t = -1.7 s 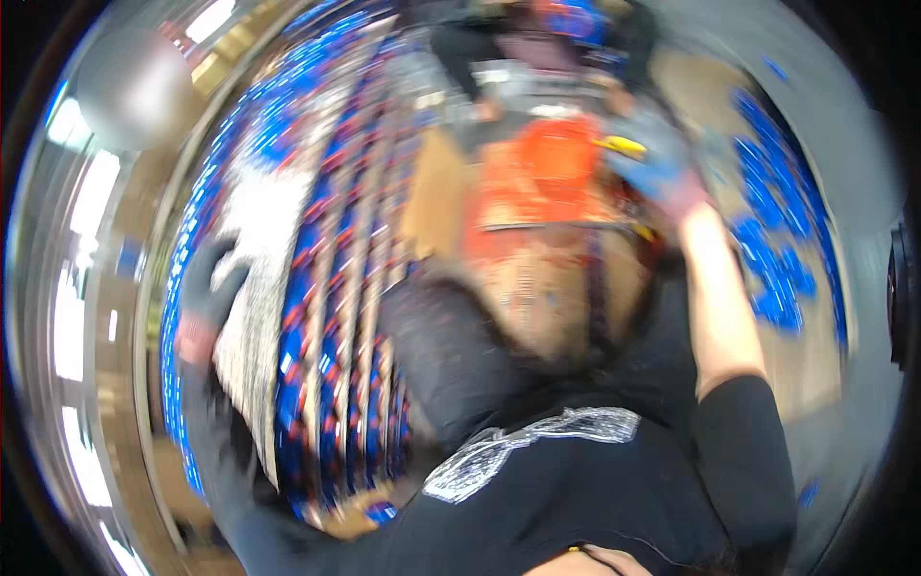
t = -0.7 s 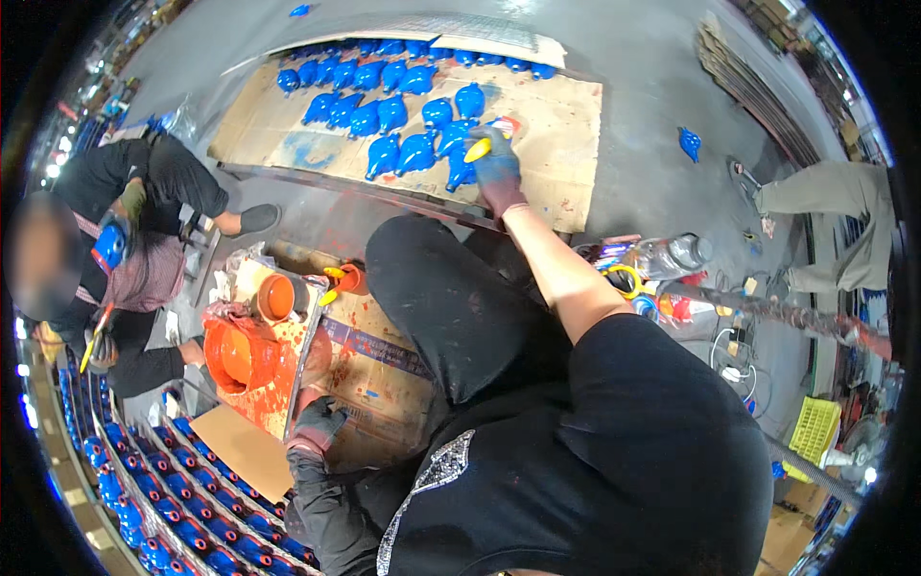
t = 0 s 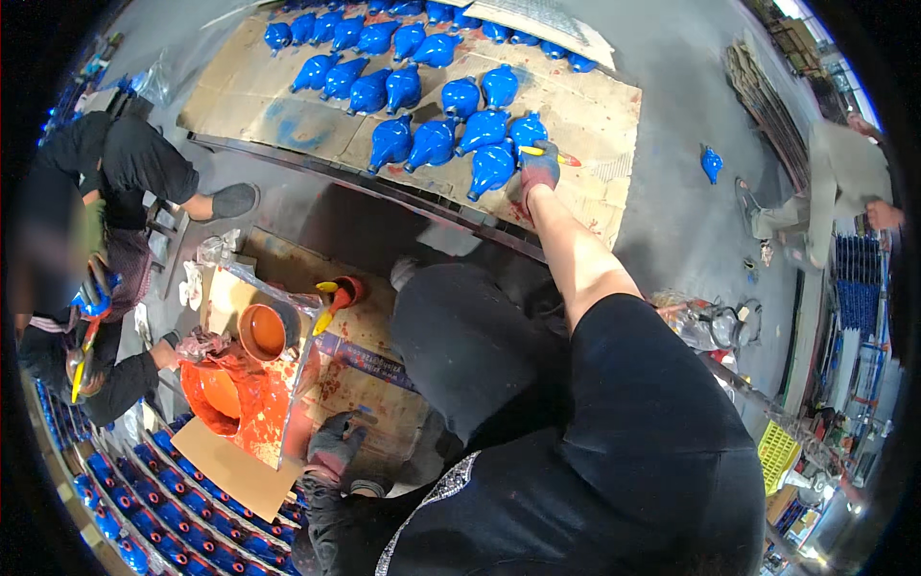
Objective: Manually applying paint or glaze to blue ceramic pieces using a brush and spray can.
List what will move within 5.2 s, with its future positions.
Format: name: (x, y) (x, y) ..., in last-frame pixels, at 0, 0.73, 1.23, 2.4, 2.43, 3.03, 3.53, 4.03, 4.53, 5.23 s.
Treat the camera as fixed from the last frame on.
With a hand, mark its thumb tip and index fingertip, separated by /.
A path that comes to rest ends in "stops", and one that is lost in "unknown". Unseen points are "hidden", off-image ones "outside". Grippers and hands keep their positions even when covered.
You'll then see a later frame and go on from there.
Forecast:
yellow-handled paintbrush: (548, 154) (567, 161) (568, 156) (431, 509) (433, 505) (405, 444) (479, 417) (423, 446) (137, 489) (180, 389)
blue valve housing with two spouts: (527, 134) (537, 166) (556, 165) (424, 532) (426, 529) (430, 488) (458, 479) (420, 482) (247, 514) (181, 530)
left hand: (362, 433)/(349, 414) (361, 425)/(344, 409) (364, 415)/(343, 393) (369, 426)/(349, 406) (369, 426)/(349, 406) (369, 423)/(347, 401) (375, 430)/(354, 415) (343, 449)/(320, 416) (249, 537)/(210, 449) (179, 555)/(155, 516)
right hand: (521, 145)/(530, 142) (551, 160)/(549, 156) (545, 165)/(542, 151) (422, 530)/(403, 517) (421, 532)/(401, 512) (403, 493)/(384, 460) (459, 449)/(428, 436) (406, 444)/(397, 488) (161, 503)/(151, 489) (192, 407)/(187, 391)

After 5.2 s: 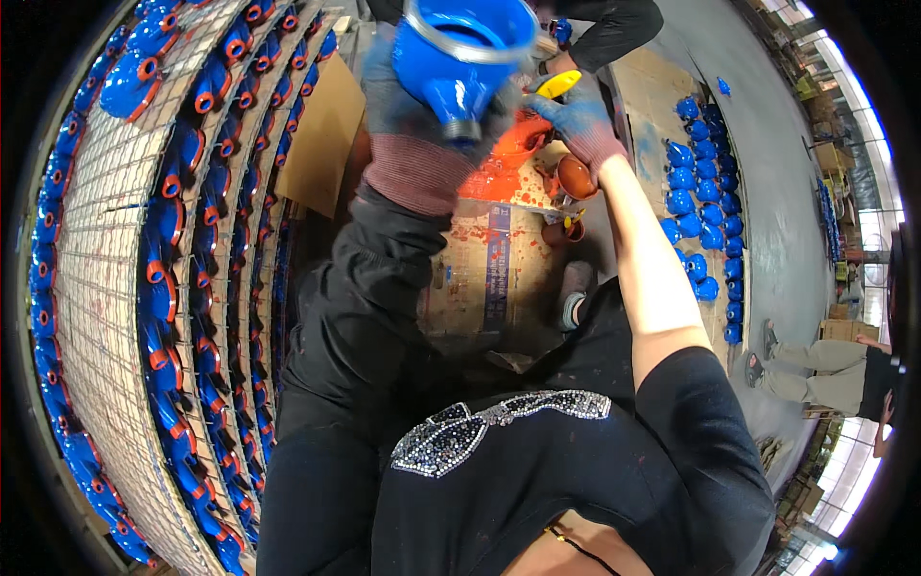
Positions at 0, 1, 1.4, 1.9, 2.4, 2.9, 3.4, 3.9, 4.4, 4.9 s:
yellow-handled paintbrush: (544, 95) (695, 108) (710, 136) (692, 143) (654, 131) (666, 119) (645, 131) (660, 130) (608, 122) (673, 119)
blue valve housing with two spouts: (460, 60) (541, 89) (597, 138) (538, 96) (531, 110) (532, 124) (533, 145) (544, 163) (517, 152) (521, 85)
left hand: (387, 33)/(481, 25) (554, 134)/(514, 54) (566, 170)/(610, 110) (557, 92)/(543, 75) (473, 76)/(547, 83) (504, 85)/(540, 92) (536, 176)/(528, 117) (560, 142)/(557, 131) (464, 117)/(559, 130) (430, 52)/(517, 37)
right hand: (526, 104)/(529, 98) (684, 113)/(697, 93) (686, 137)/(703, 117) (675, 149)/(697, 129) (674, 162)/(687, 142) (667, 135)/(673, 111) (624, 142)/(632, 118) (659, 146)/(672, 124) (616, 144)/(620, 119) (673, 131)/(682, 114)

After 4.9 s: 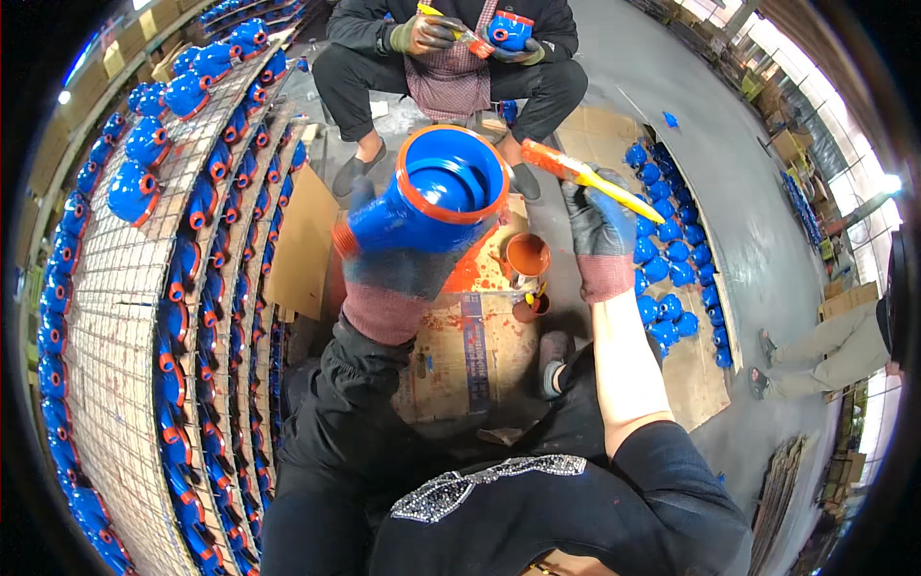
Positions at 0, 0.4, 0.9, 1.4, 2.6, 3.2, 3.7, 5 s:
yellow-handled paintbrush: (590, 179) (595, 185) (575, 206) (576, 198) (593, 201) (588, 196) (585, 206) (572, 226)
blue valve housing with two spouts: (432, 194) (479, 233) (488, 235) (496, 251) (510, 263) (501, 257) (470, 224) (464, 226)
left hand: (356, 182)/(425, 151) (493, 235)/(472, 204) (501, 261)/(479, 215) (461, 213)/(491, 207) (515, 242)/(515, 227) (473, 220)/(514, 217) (422, 197)/(490, 199) (463, 204)/(456, 193)
right hand: (591, 190)/(598, 170) (586, 189)/(592, 171) (561, 217)/(564, 197) (589, 215)/(594, 194) (580, 211)/(592, 188) (597, 208)/(597, 186) (584, 218)/(590, 195) (558, 233)/(567, 216)

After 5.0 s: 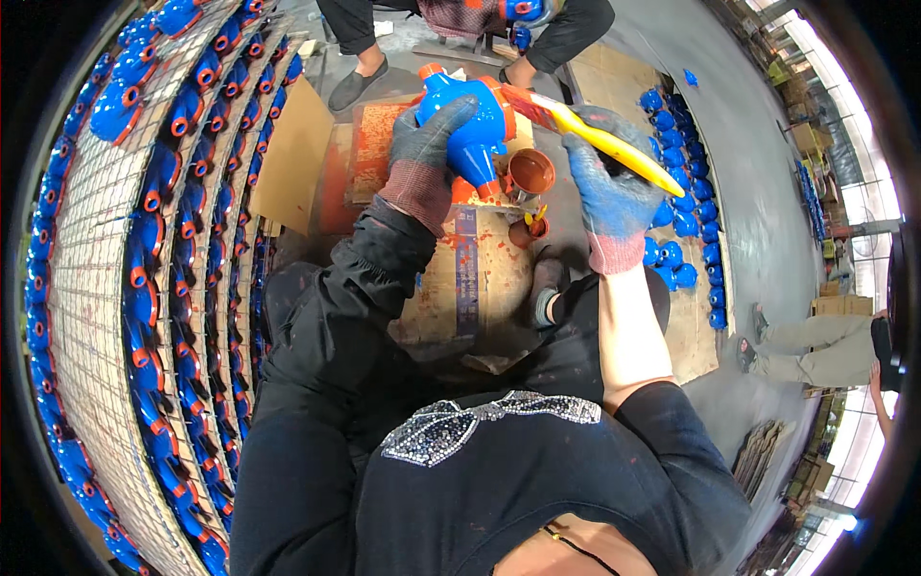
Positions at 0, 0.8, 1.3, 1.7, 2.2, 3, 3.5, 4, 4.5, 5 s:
yellow-handled paintbrush: (587, 134) (523, 194) (512, 206) (532, 206) (502, 198) (510, 209) (676, 220) (646, 301) (643, 299) (638, 311)
blue valve housing with two spouts: (466, 127) (468, 125) (468, 115) (282, 102) (46, 381) (63, 369) hidden hidden hidden hidden
blue valve housing with two spouts: (666, 279) (666, 279) (666, 279) (666, 279) (666, 279) (666, 279) (666, 279) (645, 290) (640, 291) (631, 298)
left hand: (467, 101)/(460, 95) (456, 96)/(469, 91) (449, 80)/(474, 76) (245, 108)/(295, 64) unknown
right hand: (571, 140)/(582, 123) (535, 203)/(505, 152) (536, 224)/(523, 197) (529, 214)/(525, 205) (492, 200)/(486, 181) (492, 205)/(475, 182) (660, 220)/(672, 196) (634, 290)/(647, 290) (624, 287)/(640, 288) (625, 295)/(632, 299)

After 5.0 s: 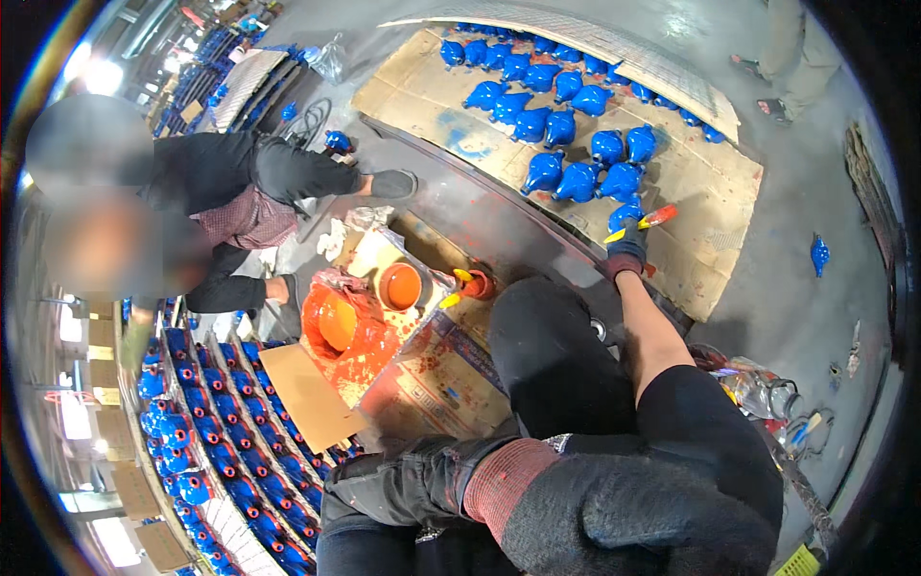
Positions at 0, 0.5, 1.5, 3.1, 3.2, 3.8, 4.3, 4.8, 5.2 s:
yellow-handled paintbrush: (640, 225) (642, 226) (402, 250) (344, 296) (324, 306) (334, 304) (280, 305) (288, 306) (304, 309)
blue valve housing with two spouts: (625, 220) (620, 220) (373, 355) (199, 409) (209, 449) (221, 464) (241, 404) (307, 359) (262, 368)
left hand: outside/(743, 550) (457, 452)/(457, 390) (400, 374)/(356, 292) (193, 408)/(202, 364) (183, 435)/(183, 392) (198, 458)/(194, 424) (262, 390)/(242, 376) (350, 363)/(291, 351) (298, 360)/(267, 343)
right hand: (615, 227)/(625, 220) (620, 243)/(628, 224) (383, 285)/(362, 263) (347, 313)/(336, 295) (327, 324)/(326, 304) (343, 319)/(337, 309) (286, 323)/(275, 304) (295, 328)/(274, 296) (306, 328)/(295, 296)

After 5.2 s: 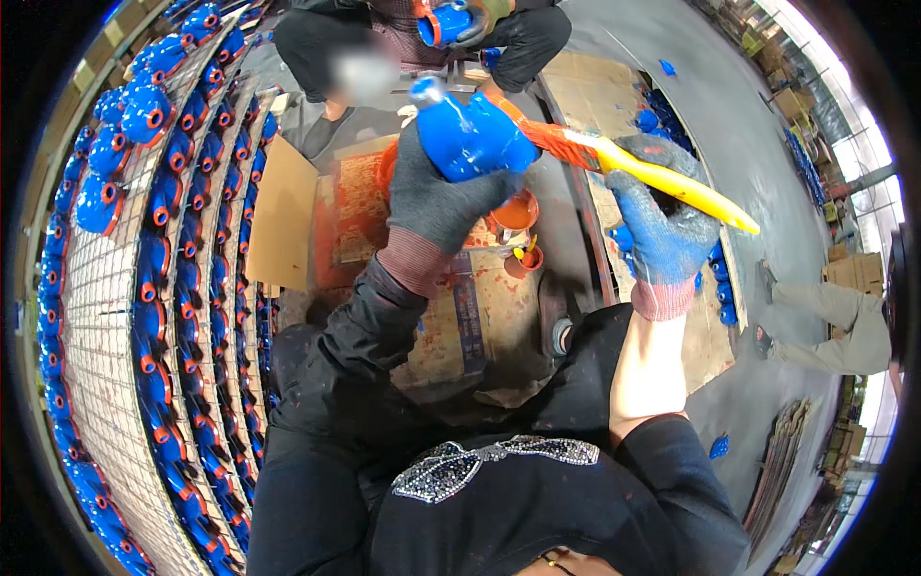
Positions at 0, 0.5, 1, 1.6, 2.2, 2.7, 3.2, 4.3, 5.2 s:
yellow-handled paintbrush: (633, 167) (593, 159) (575, 134) (545, 155) (556, 148) (562, 141) (601, 130) (582, 152) (547, 194)
blue valve housing with two spouts: (472, 137) (449, 164) (429, 181) (448, 192) (448, 228) (450, 181) (453, 202) (483, 216) (436, 161)
left hand: (510, 175)/(468, 124) (378, 135)/(469, 124) (363, 143)/(447, 132) (450, 227)/(427, 169) (389, 175)/(455, 171) (353, 161)/(433, 145) (439, 173)/(466, 160) (408, 163)/(484, 158) (372, 137)/(436, 116)
right hand: (608, 175)/(630, 152) (601, 187)/(624, 162) (584, 150)/(588, 123) (526, 166)/(529, 145) (573, 170)/(579, 145) (557, 157)/(568, 137) (595, 137)/(606, 112) (602, 179)/(607, 154) (533, 203)/(535, 188)

